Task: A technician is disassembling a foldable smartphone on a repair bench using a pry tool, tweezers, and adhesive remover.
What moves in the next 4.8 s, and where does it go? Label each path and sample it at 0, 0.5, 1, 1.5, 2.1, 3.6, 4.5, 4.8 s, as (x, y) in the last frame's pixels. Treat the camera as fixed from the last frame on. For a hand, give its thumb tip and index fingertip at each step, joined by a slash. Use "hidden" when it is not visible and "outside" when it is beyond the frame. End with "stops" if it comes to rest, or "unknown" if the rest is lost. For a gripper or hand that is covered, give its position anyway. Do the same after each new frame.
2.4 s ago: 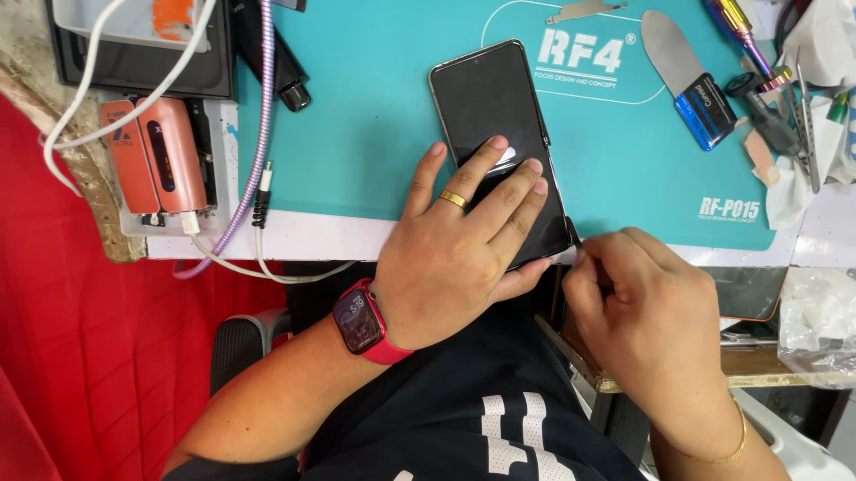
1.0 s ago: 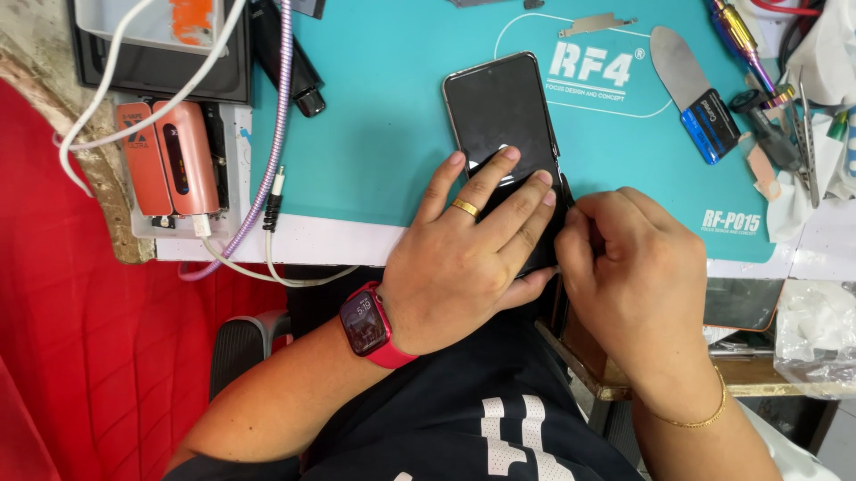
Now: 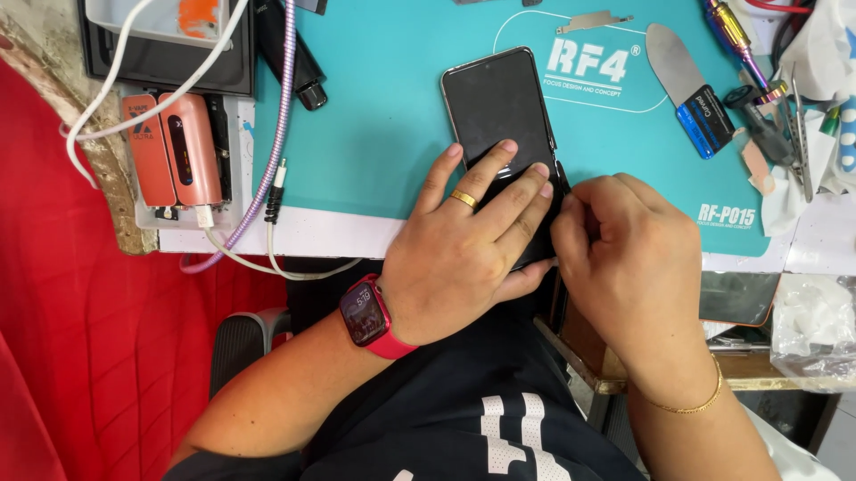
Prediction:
black foldable smartphone: (506, 158) (508, 164) (526, 182) (538, 193) (533, 181) (570, 168) (580, 164) (583, 166)
thin metal pry knife with dark wooden handle: (575, 214) (674, 257) (754, 238) (754, 238) hidden hidden (778, 229) (793, 256)
left hand: (553, 258)/(549, 184) (551, 262)/(544, 200) (491, 260)/(446, 148) (515, 201)/(512, 111) (509, 233)/(531, 134) (476, 221)/(513, 188) (529, 205)/(506, 228) (527, 204)/(508, 210)
right hand: (578, 207)/(580, 224) (672, 250)/(661, 253) (640, 244)/(607, 195) (582, 313)/(541, 226) (682, 109)/(681, 103) (640, 4)/(638, 8) (759, 218)/(754, 195) (768, 258)/(759, 234)

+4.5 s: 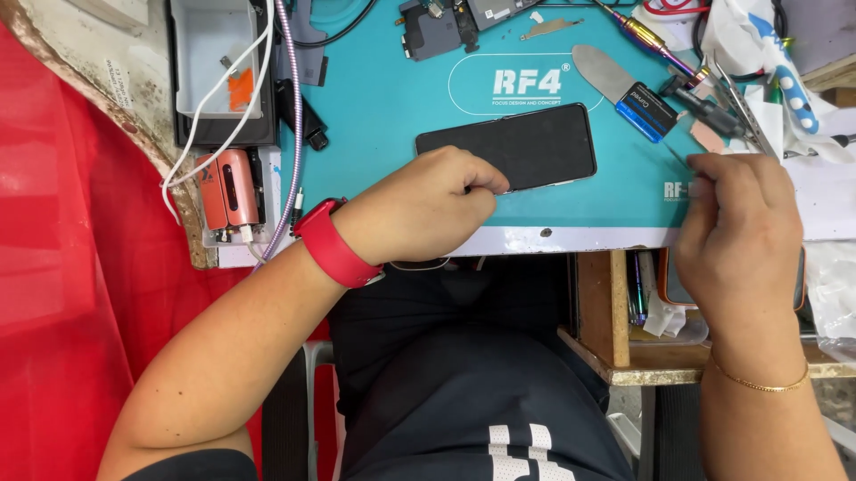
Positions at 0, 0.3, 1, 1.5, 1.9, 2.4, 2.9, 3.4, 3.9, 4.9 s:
thin metal pry knife with dark wooden handle: (708, 182) (712, 198) (561, 218) (556, 217) (553, 210) (552, 208) (566, 216) (593, 218) (565, 233) (573, 215)
left hand: (478, 191)/(457, 209) (475, 190)/(449, 190) (483, 181)/(453, 182) (483, 181)/(452, 179) (479, 181)/(448, 179) (479, 179)/(450, 178) (481, 181)/(447, 179) (480, 179)/(448, 182) (485, 179)/(452, 182) (488, 176)/(450, 175)
right hand: (712, 182)/(700, 163) (720, 214)/(703, 193) (577, 222)/(545, 205) (583, 227)/(542, 203) (586, 219)/(542, 198) (585, 215)/(540, 196) (593, 223)/(554, 203) (624, 227)/(605, 197) (606, 247)/(587, 223) (612, 230)/(596, 210)

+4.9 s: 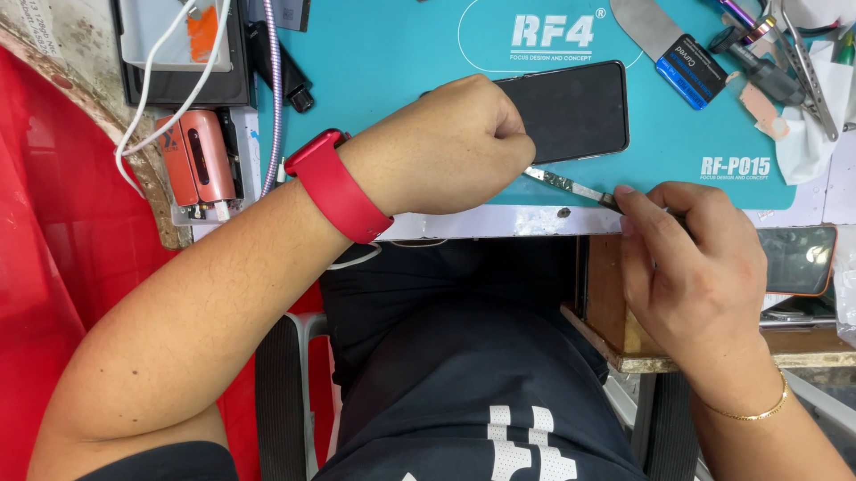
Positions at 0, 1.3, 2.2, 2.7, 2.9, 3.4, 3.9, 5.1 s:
black foldable smartphone: (530, 118) (528, 118) (527, 119) (527, 119) (527, 118) (527, 118) (530, 118) (509, 126)
thin metal pry knife with dark wooden handle: (602, 198) (604, 191) (589, 196) (601, 193) (599, 192) (596, 189) (702, 148) (706, 126)
left hand: (504, 149)/(462, 150) (503, 151)/(461, 154) (502, 148)/(461, 153) (506, 147)/(460, 148) (503, 147)/(460, 147) (503, 146)/(461, 152) (487, 148)/(479, 156) (462, 190)/(464, 82)
right hand: (640, 213)/(625, 189) (643, 196)/(622, 178) (622, 200)/(589, 178) (647, 200)/(621, 179) (644, 199)/(619, 178) (642, 196)/(613, 175) (721, 175)/(712, 152) (490, 171)/(491, 168)

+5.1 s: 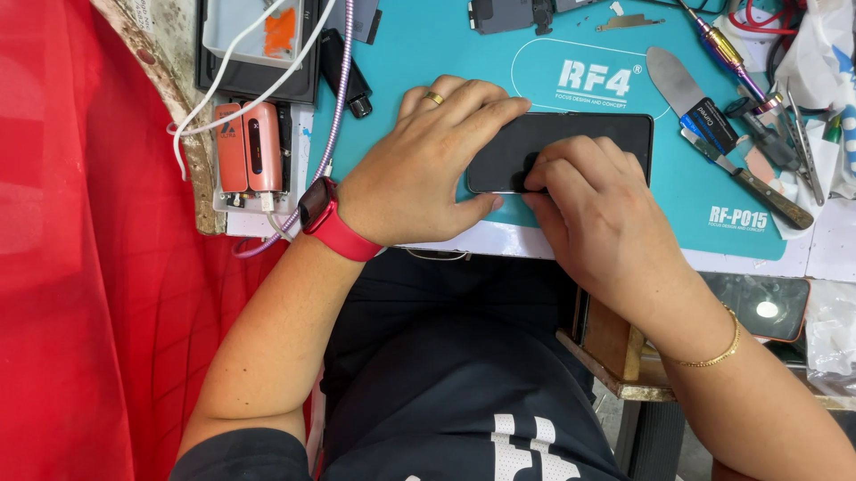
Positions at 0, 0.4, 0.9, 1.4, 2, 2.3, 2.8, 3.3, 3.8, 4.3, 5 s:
thin metal pry knife with dark wooden handle: (744, 176) (744, 176) (744, 176) (744, 176) (744, 176) (744, 176) (786, 201) (626, 266) (602, 280) (573, 280) (555, 264)
left hand: (503, 207)/(524, 110) (501, 205)/(521, 111) (500, 204)/(520, 112) (499, 204)/(521, 112) (498, 206)/(520, 112) (497, 204)/(525, 112) (484, 231)/(512, 139) (518, 213)/(525, 218) (495, 212)/(524, 225) (536, 187)/(528, 204) (523, 181)/(530, 194)
right hand: (534, 192)/(537, 190) (536, 186)/(539, 192) (548, 187)/(549, 198) (551, 187)/(550, 195) (560, 183)/(554, 193) (714, 169)/(729, 147) (779, 216)/(787, 186) (650, 291)/(649, 264) (615, 301)/(614, 276) (582, 295)/(578, 266) (581, 287)/(567, 257)

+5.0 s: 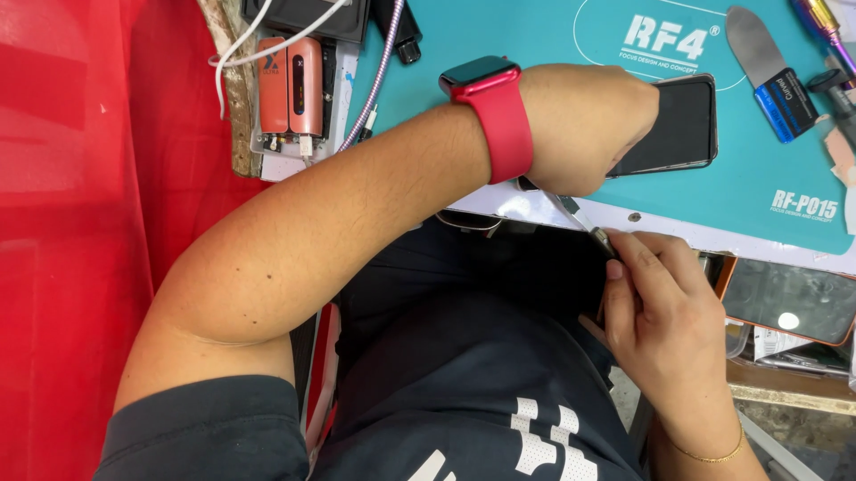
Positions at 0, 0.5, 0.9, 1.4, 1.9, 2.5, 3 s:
thin metal pry knife with dark wooden handle: (599, 237) (593, 237) (588, 237) (585, 238) (581, 238) (583, 238) (582, 245)
left hand: (571, 147)/(579, 160) (574, 145)/(591, 154) (574, 145)/(594, 151) (571, 144)/(599, 150) (573, 148)/(604, 151) (567, 148)/(604, 151) (557, 157)/(585, 159)
right hand: (622, 263)/(611, 231) (618, 261)/(605, 227) (610, 261)/(600, 228) (610, 264)/(597, 231) (603, 261)/(593, 230) (611, 258)/(595, 229) (605, 269)/(597, 237)

